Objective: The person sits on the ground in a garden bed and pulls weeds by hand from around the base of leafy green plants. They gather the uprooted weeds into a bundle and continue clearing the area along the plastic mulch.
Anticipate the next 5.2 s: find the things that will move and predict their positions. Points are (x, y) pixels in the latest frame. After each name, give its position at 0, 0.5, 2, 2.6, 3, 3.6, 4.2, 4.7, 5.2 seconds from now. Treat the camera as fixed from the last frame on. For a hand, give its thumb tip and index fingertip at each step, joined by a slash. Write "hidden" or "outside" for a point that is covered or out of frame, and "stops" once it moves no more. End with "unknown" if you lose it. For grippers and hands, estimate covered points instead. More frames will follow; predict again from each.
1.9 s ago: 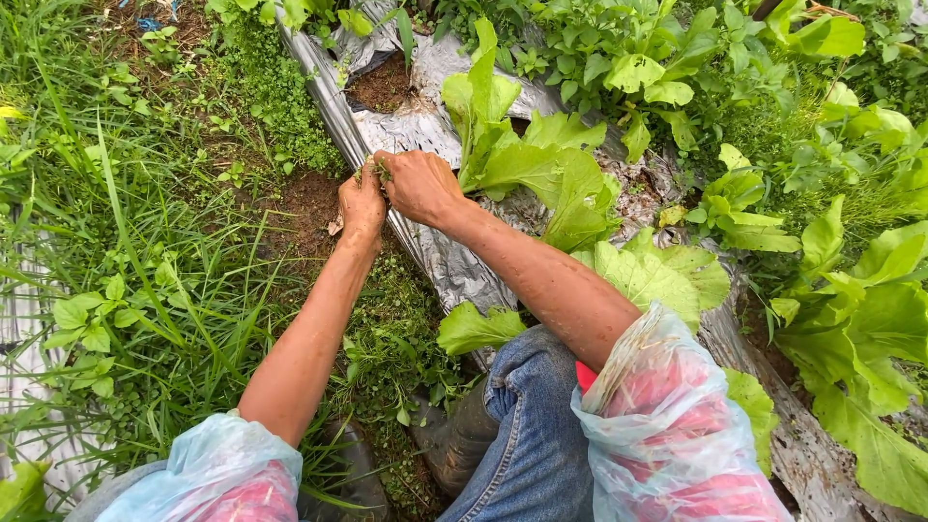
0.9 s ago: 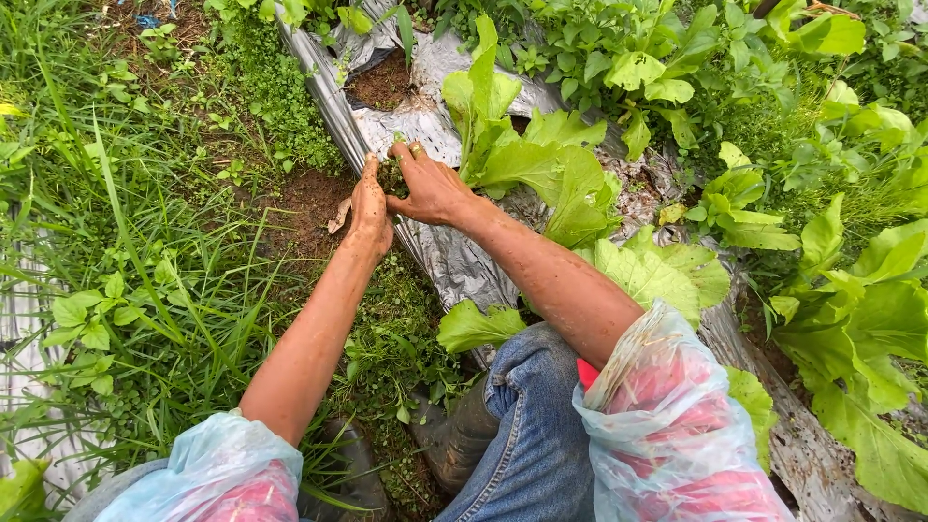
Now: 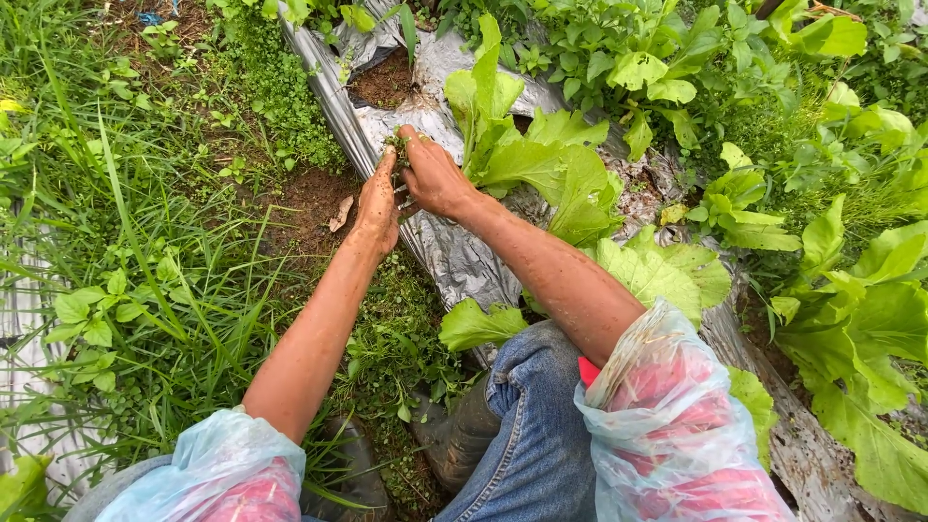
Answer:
left hand: (392, 148)/(390, 158) (390, 159)/(394, 170) (392, 153)/(393, 149) (384, 146)/(389, 147) (406, 157)/(404, 152) (402, 158)/(402, 156) (396, 145)/(395, 141) (422, 176)/(407, 145) (421, 177)/(394, 161)
right hand: (407, 172)/(399, 145) (404, 177)/(396, 147) (396, 161)/(406, 126) (435, 128)/(434, 116) (392, 141)/(401, 135) (407, 139)/(404, 135) (446, 131)/(446, 116) (424, 148)/(429, 138) (393, 160)/(396, 152)

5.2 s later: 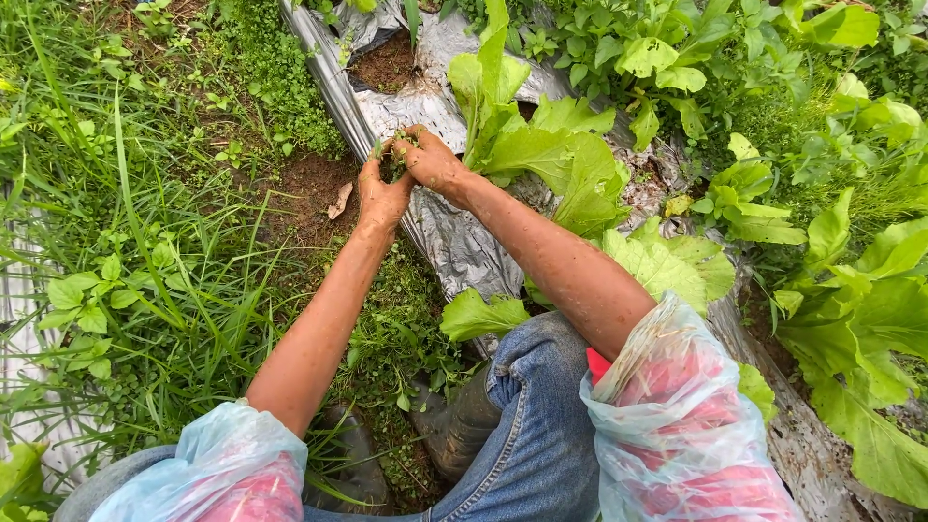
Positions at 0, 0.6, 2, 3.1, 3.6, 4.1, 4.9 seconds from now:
small clump of weeds with soil: (392, 157) (385, 152) (376, 147) (278, 117) hidden hidden hidden
left hand: (420, 165)/(393, 148) (405, 154)/(379, 143) (366, 145)/(343, 155) (310, 133)/(304, 126) (314, 144)/(327, 112) (301, 132)/(310, 121) (257, 166)/(256, 169)
right hand: (392, 146)/(395, 138) (415, 146)/(407, 138) (402, 134)/(398, 127) (351, 111)/(332, 83) (359, 132)/(345, 105) (364, 147)/(349, 119) (355, 167)/(336, 138)

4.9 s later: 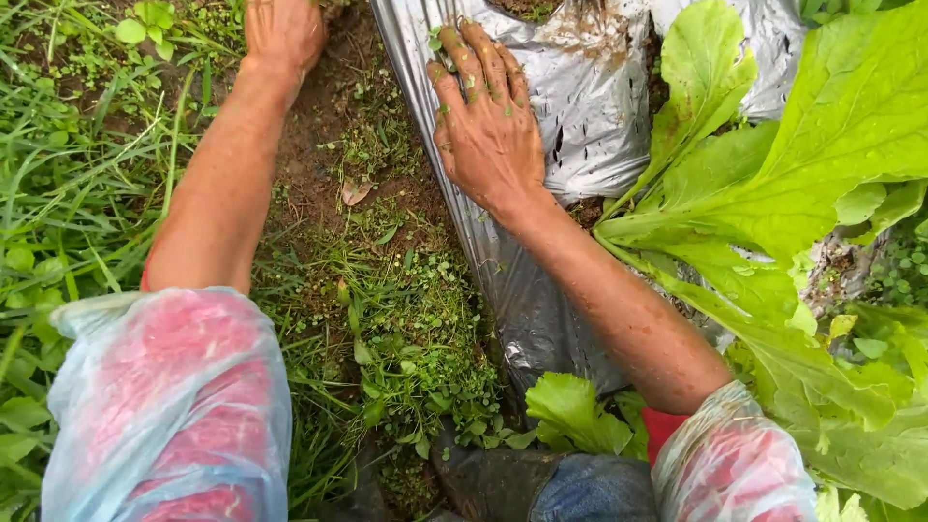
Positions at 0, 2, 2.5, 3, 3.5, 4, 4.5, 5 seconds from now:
small clump of weeds with soil: hidden hidden hidden hidden (379, 67) (367, 95) (413, 154) (389, 112)
right hand: (454, 123)/(438, 66) (510, 159)/(498, 104) (510, 160)/(496, 106) (507, 159)/(492, 107) (510, 158)/(493, 109) (512, 157)/(495, 109) (511, 156)/(497, 106) (515, 154)/(500, 116)

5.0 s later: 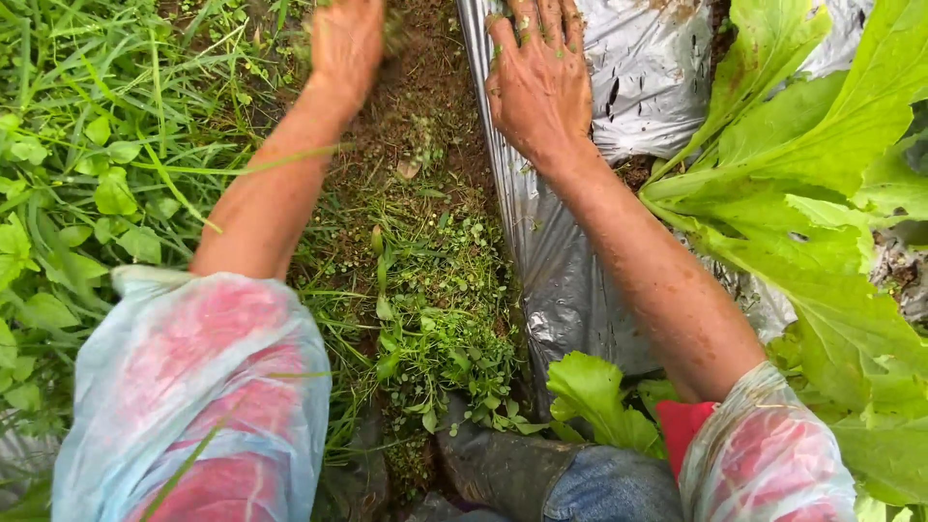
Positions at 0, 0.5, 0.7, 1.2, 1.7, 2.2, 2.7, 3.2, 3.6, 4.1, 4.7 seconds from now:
small clump of weeds with soil: (380, 41) (386, 48) (378, 48) (359, 48) (339, 47) hidden hidden hidden hidden hidden hidden
large bundle of uprooted green weeds: (442, 329) (442, 329) (442, 329) (442, 329) (442, 329) (442, 329) (442, 329) (447, 298) (454, 247) (412, 180) (424, 154)
left hand: (336, 35)/(357, 23) (343, 35)/(352, 27) (316, 18)/(334, 2) (313, 52)/(305, 15) (335, 80)/(362, 56) (445, 195)/(450, 121) (463, 263)/(459, 209) (445, 265)/(472, 228) (440, 251)/(444, 196) (381, 193)/(350, 87) (406, 100)/(394, 106)
right hand: (512, 73)/(498, 27) (510, 75)/(494, 27) (508, 80)/(495, 29) (505, 73)/(496, 29) (505, 76)/(495, 28) (503, 77)/(496, 26) (503, 73)/(495, 28) (487, 75)/(471, 9) (526, 164)/(513, 93) (484, 250)/(530, 123) (508, 237)/(545, 111)

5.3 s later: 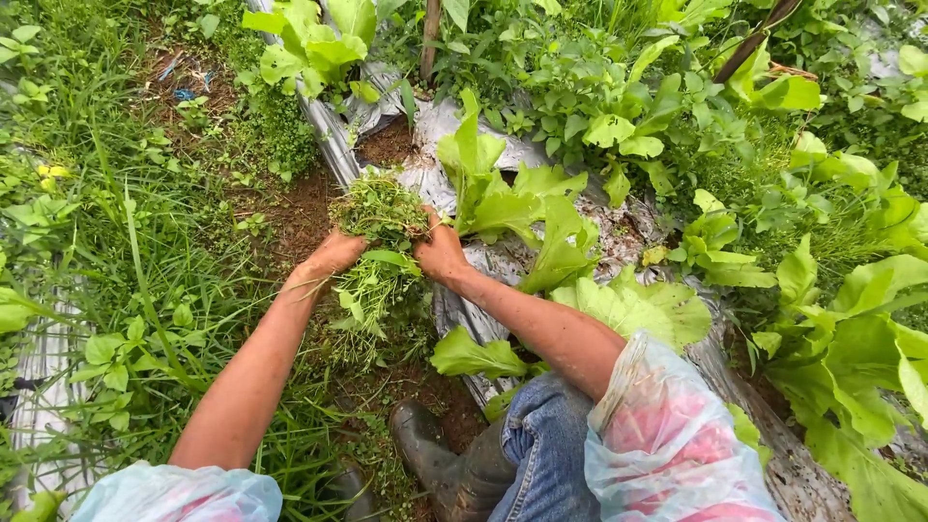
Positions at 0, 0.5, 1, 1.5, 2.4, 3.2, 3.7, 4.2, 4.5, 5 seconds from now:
large bundle of uprooted green weeds: (377, 244) (396, 254) (403, 248) (407, 237) stops
left hand: (376, 237)/(369, 253) (389, 252)/(379, 272) (403, 246)/(394, 262) (419, 248)/(410, 257) (386, 265)/(383, 253) (393, 266)/(394, 248) (404, 262)/(408, 245) (402, 259)/(406, 244) (385, 246)/(409, 240) (394, 255)/(402, 241)
right hand: (418, 259)/(422, 206) (441, 264)/(450, 214) (448, 249)/(461, 210) (434, 239)/(464, 213) (445, 252)/(448, 234) (448, 252)/(450, 233) (448, 251)/(451, 227) (447, 250)/(453, 231) (450, 248)/(469, 216) (448, 251)/(454, 227)

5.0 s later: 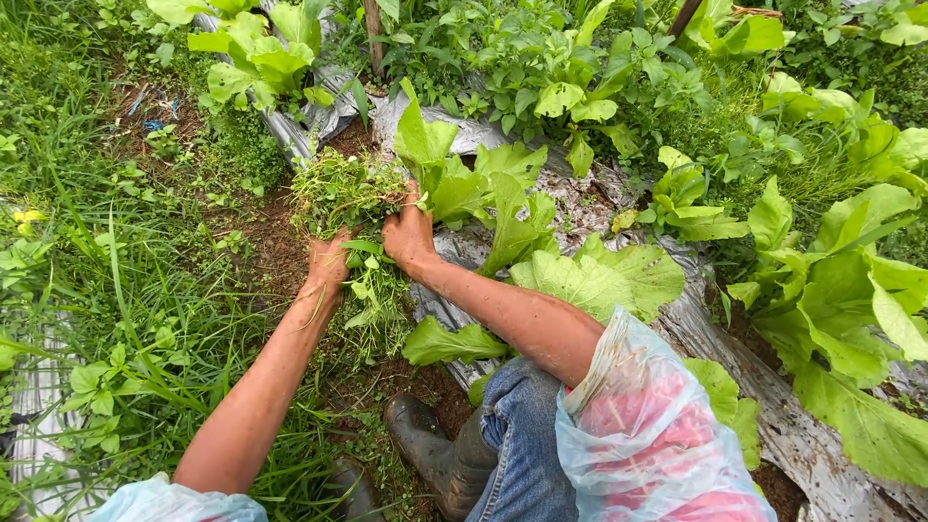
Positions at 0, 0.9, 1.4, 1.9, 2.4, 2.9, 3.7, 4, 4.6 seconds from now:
left hand: (351, 244)/(358, 228) (358, 244)/(361, 230) (360, 243)/(363, 230) (359, 242)/(362, 231) (356, 234)/(362, 236) (365, 232)/(369, 226) (372, 241)/(368, 232) (362, 233)/(367, 229) (356, 231)/(365, 229)
right hand: (386, 230)/(388, 204) (384, 230)/(388, 213) (388, 229)/(397, 200) (393, 227)/(409, 179) (390, 224)/(394, 201) (393, 223)/(412, 171) stops

